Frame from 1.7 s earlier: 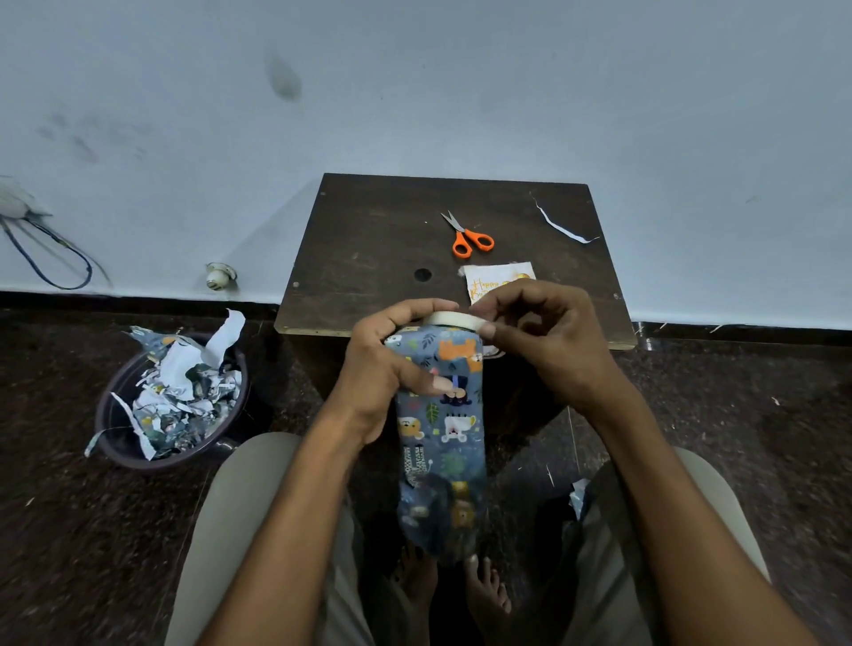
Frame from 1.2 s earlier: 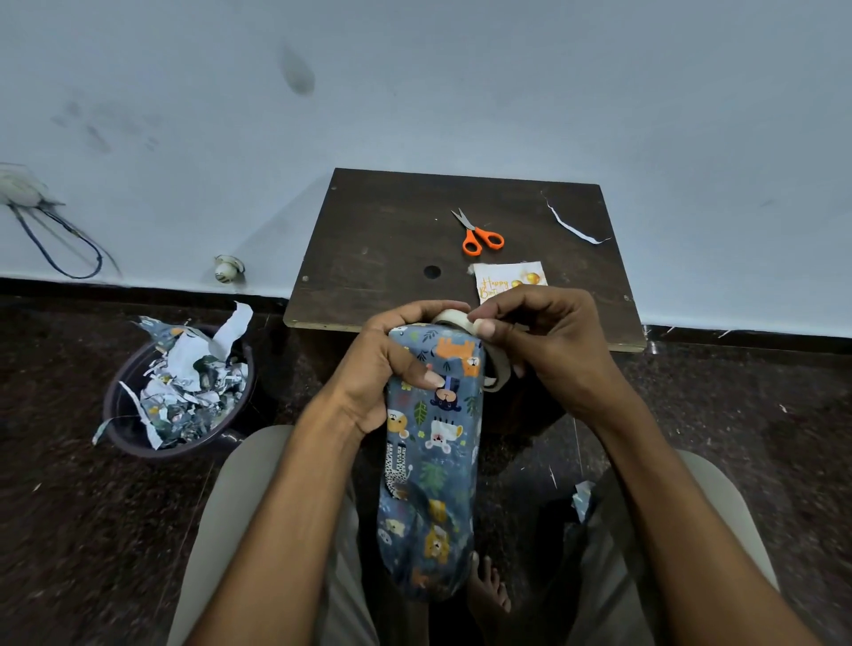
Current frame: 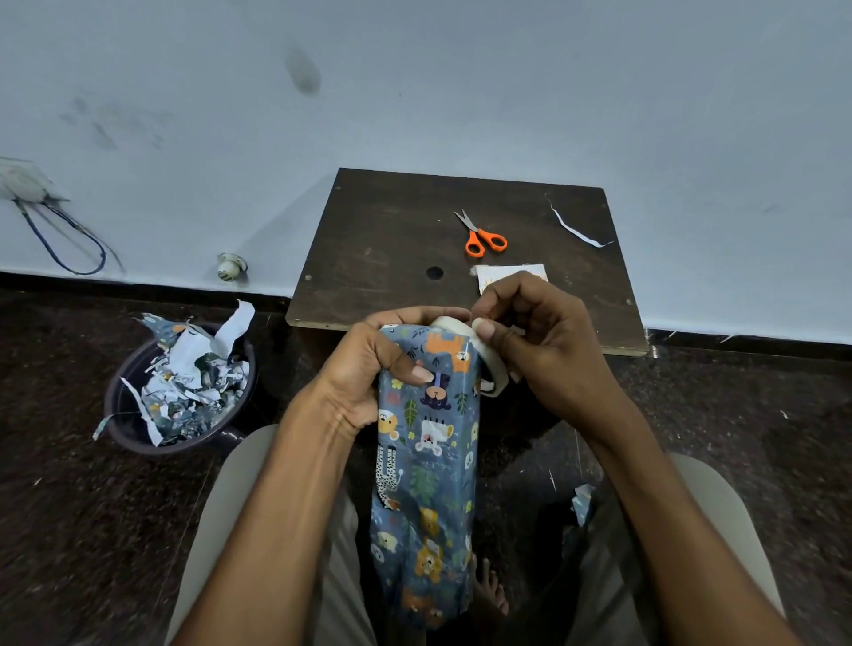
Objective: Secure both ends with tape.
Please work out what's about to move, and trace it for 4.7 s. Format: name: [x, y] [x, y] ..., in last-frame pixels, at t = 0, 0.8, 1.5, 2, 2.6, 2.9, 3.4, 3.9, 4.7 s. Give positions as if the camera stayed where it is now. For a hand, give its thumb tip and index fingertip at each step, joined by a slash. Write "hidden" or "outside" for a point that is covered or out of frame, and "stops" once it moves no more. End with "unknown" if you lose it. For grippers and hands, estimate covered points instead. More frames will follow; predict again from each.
gift box in blue animal-print paper: [426, 464] [431, 417] [381, 238] [411, 242] [388, 204] [388, 218] stops
roll of clear tape: [479, 349] [474, 315] [500, 269] [490, 270] [473, 294] [469, 319] [463, 314] [464, 317] [461, 325]
left hand: [425, 384]/[469, 326] [459, 394]/[460, 295] [417, 238]/[364, 132] [397, 273]/[399, 222] [403, 298]/[421, 251] [465, 343]/[466, 329] [478, 341]/[480, 318] [479, 332]/[487, 322] [470, 358]/[466, 336]
right hand: [478, 323]/[480, 317] [499, 313]/[494, 320] [518, 286]/[517, 284] [509, 292]/[507, 289] [492, 315]/[491, 311] [489, 328]/[483, 318] [488, 308]/[485, 302] [492, 309]/[491, 311] [490, 317]/[491, 324]

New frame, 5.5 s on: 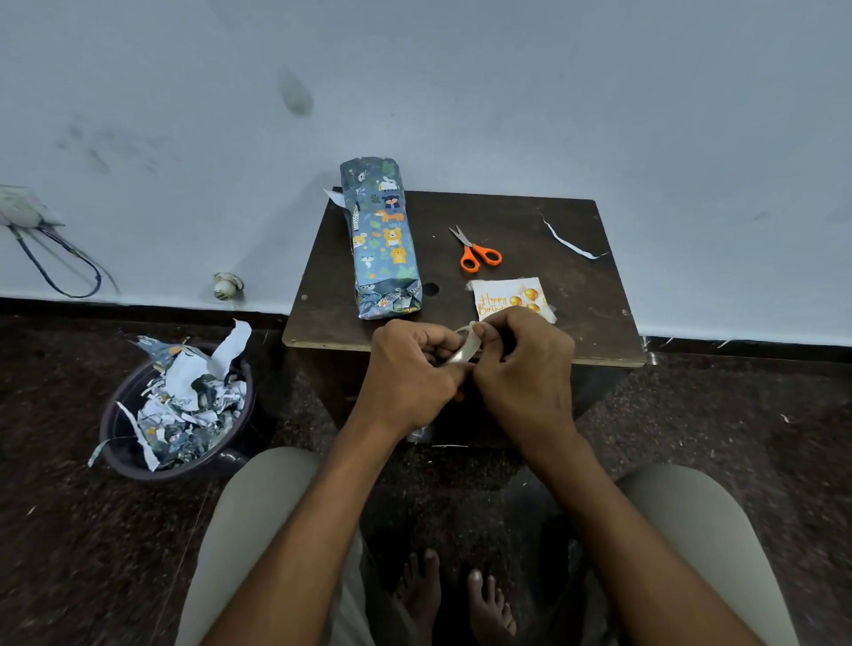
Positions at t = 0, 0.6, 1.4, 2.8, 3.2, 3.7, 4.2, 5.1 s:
roll of clear tape: [463, 345] [428, 361] [441, 364] [471, 391] [454, 386] [453, 371] [486, 305] [483, 318]
orange-handled scissors: [474, 250] [474, 250] [474, 250] [474, 250] [474, 250] [468, 243] [485, 220] [500, 271]
left hand: [470, 364]/[474, 352] [423, 352]/[413, 367] [412, 356]/[422, 353] [463, 334]/[472, 338] [444, 319]/[455, 329] [442, 312]/[454, 319] [474, 233]/[487, 248] [430, 305]/[447, 309]
right hand: [486, 326]/[484, 336] [501, 330]/[505, 353] [492, 327]/[491, 345] [465, 379]/[465, 348] [491, 310]/[480, 304] [478, 264]/[493, 264] [485, 242]/[508, 242] [484, 281]/[497, 280]

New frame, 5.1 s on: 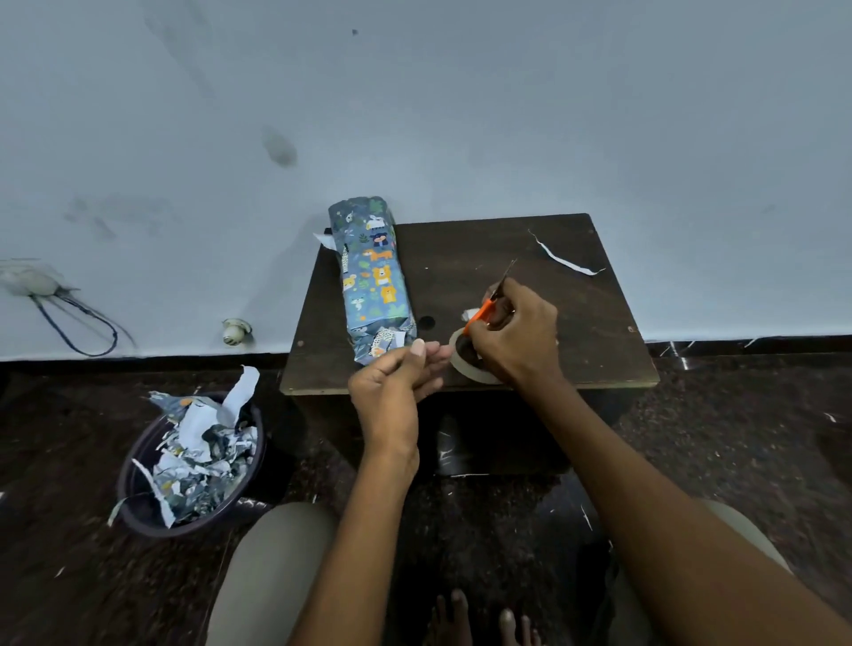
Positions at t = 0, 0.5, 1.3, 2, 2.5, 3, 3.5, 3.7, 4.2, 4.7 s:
roll of clear tape: [475, 354] [459, 354] [449, 370] stops
orange-handled scissors: [489, 304] [477, 309] [501, 278] [510, 326] [431, 456] [419, 431] [417, 430] [417, 431] [417, 441] [412, 446]
left hand: [419, 346]/[437, 348] [386, 406]/[403, 398] [372, 408]/[389, 394] [367, 406]/[384, 393] [366, 409]/[380, 395] [368, 409]/[376, 395] [371, 411]/[377, 396] [368, 412]/[375, 396] [362, 417]/[364, 403] [359, 415]/[362, 401]
right hand: [474, 315]/[488, 312] [472, 324]/[483, 312] [494, 306]/[504, 304] [515, 350]/[535, 348] [430, 466]/[442, 466] [419, 439]/[419, 438] [421, 442]/[418, 438] [424, 444]/[420, 438] [430, 459]/[422, 445] [411, 467]/[413, 451]

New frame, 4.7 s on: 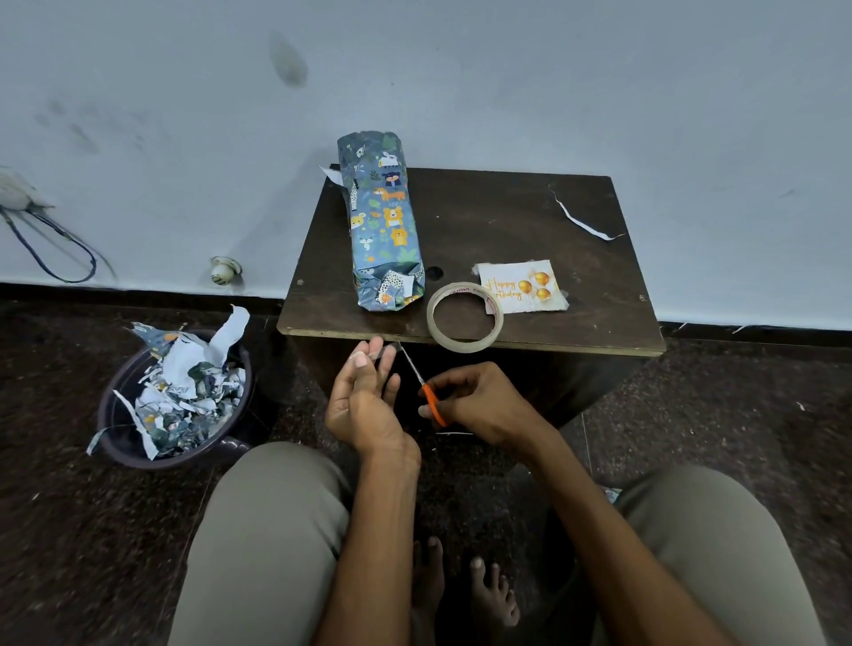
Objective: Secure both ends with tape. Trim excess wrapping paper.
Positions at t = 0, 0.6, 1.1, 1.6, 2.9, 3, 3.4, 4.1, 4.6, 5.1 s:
gift box in blue animal-print paper: [381, 221] [381, 221] [381, 221] [381, 221] [373, 192] [385, 194] [367, 292] [384, 318] [419, 338] [401, 149]
orange-handled scissors: [425, 388] [480, 358] [542, 293] [555, 304] stops
cut strip of clear tape: [379, 352] [384, 345] [370, 314] [344, 304] [289, 285] [279, 268] [315, 213] [259, 236] [314, 252] [287, 58]
left hand: [363, 358]/[366, 344] [367, 350]/[371, 338] [350, 313]/[362, 302] [328, 297]/[341, 288] [279, 286]/[287, 275] [273, 278]/[270, 262] [375, 283]/[320, 218] [312, 305]/[255, 232] [350, 319]/[304, 240] [342, 121]/[274, 40]
right hand: [413, 413]/[415, 399] [487, 393]/[483, 358] [550, 312]/[557, 312] [435, 269]/[477, 235] [374, 248]/[417, 192] [394, 242]/[432, 193] [406, 325]/[429, 273] [417, 353]/[412, 269] [464, 284]/[452, 251] [417, 104]/[415, 91]

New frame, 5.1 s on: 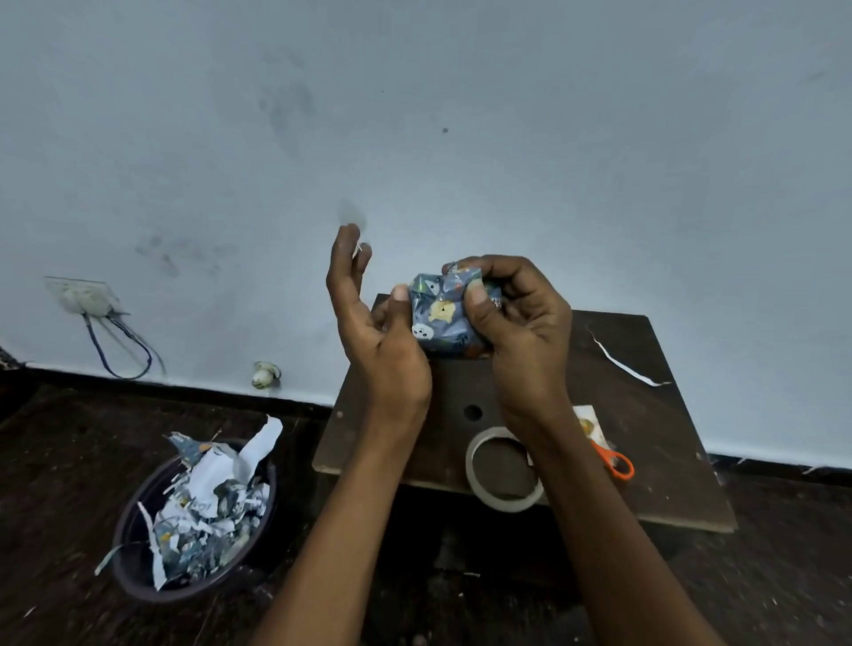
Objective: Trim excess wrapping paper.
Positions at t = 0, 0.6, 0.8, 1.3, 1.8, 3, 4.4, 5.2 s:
gift box in blue animal-print paper: [449, 313] [411, 327] [407, 321] [403, 326] [403, 321] [426, 310] stops
cut strip of clear tape: [358, 249] [358, 284] [350, 288] [352, 296] [348, 299] hidden [417, 367] [415, 367]
left hand: [399, 295]/[349, 236] [383, 311]/[351, 272] [370, 318]/[345, 279] [372, 321]/[345, 285] [359, 313]/[344, 291] [403, 339]/[388, 307] [425, 380]/[431, 354] [419, 382]/[424, 334]
right hand: [467, 287]/[466, 276] [419, 318]/[428, 306] [396, 335]/[416, 327] [411, 333]/[408, 342] [412, 335]/[428, 319] [431, 374]/[424, 353] [435, 380]/[429, 353] [438, 384]/[429, 354]

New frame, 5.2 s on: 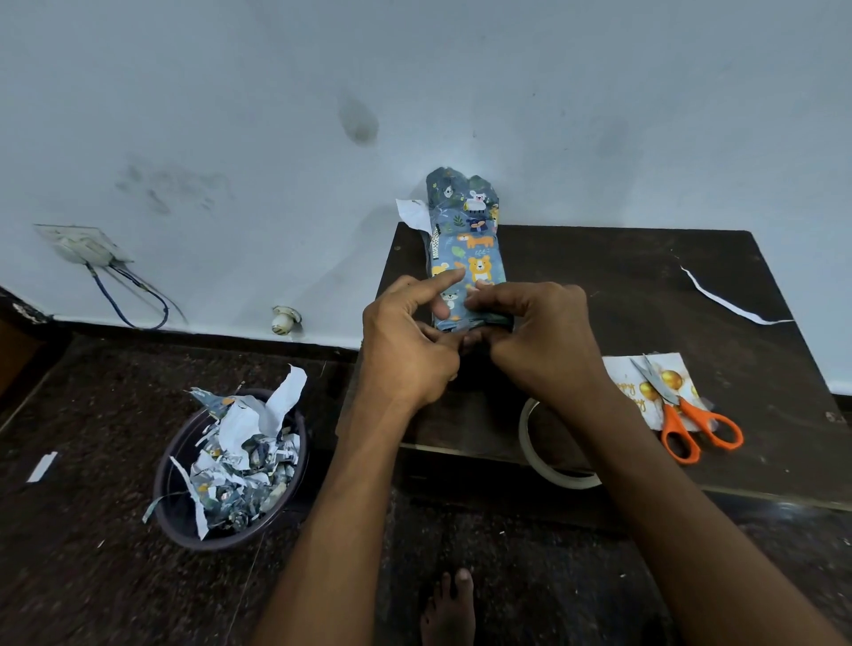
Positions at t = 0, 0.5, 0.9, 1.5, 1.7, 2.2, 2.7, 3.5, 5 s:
gift box in blue animal-print paper: [466, 250] [465, 250] [466, 250] [466, 251] [465, 250] [464, 252] [464, 252] [462, 251] [449, 266]
left hand: [458, 335]/[463, 274] [464, 319]/[448, 268] [459, 327]/[442, 277] [465, 327]/[444, 281] [467, 327]/[440, 288] [475, 326]/[425, 309] [467, 336]/[432, 297] [461, 329]/[437, 296] [448, 337]/[408, 293]
right hand: [482, 338]/[470, 299] [485, 332]/[471, 300] [491, 324]/[470, 298] [477, 328]/[468, 301] [478, 327]/[468, 302] [484, 330]/[469, 303] [481, 330]/[468, 303] [460, 308]/[468, 297] [471, 315]/[457, 297]

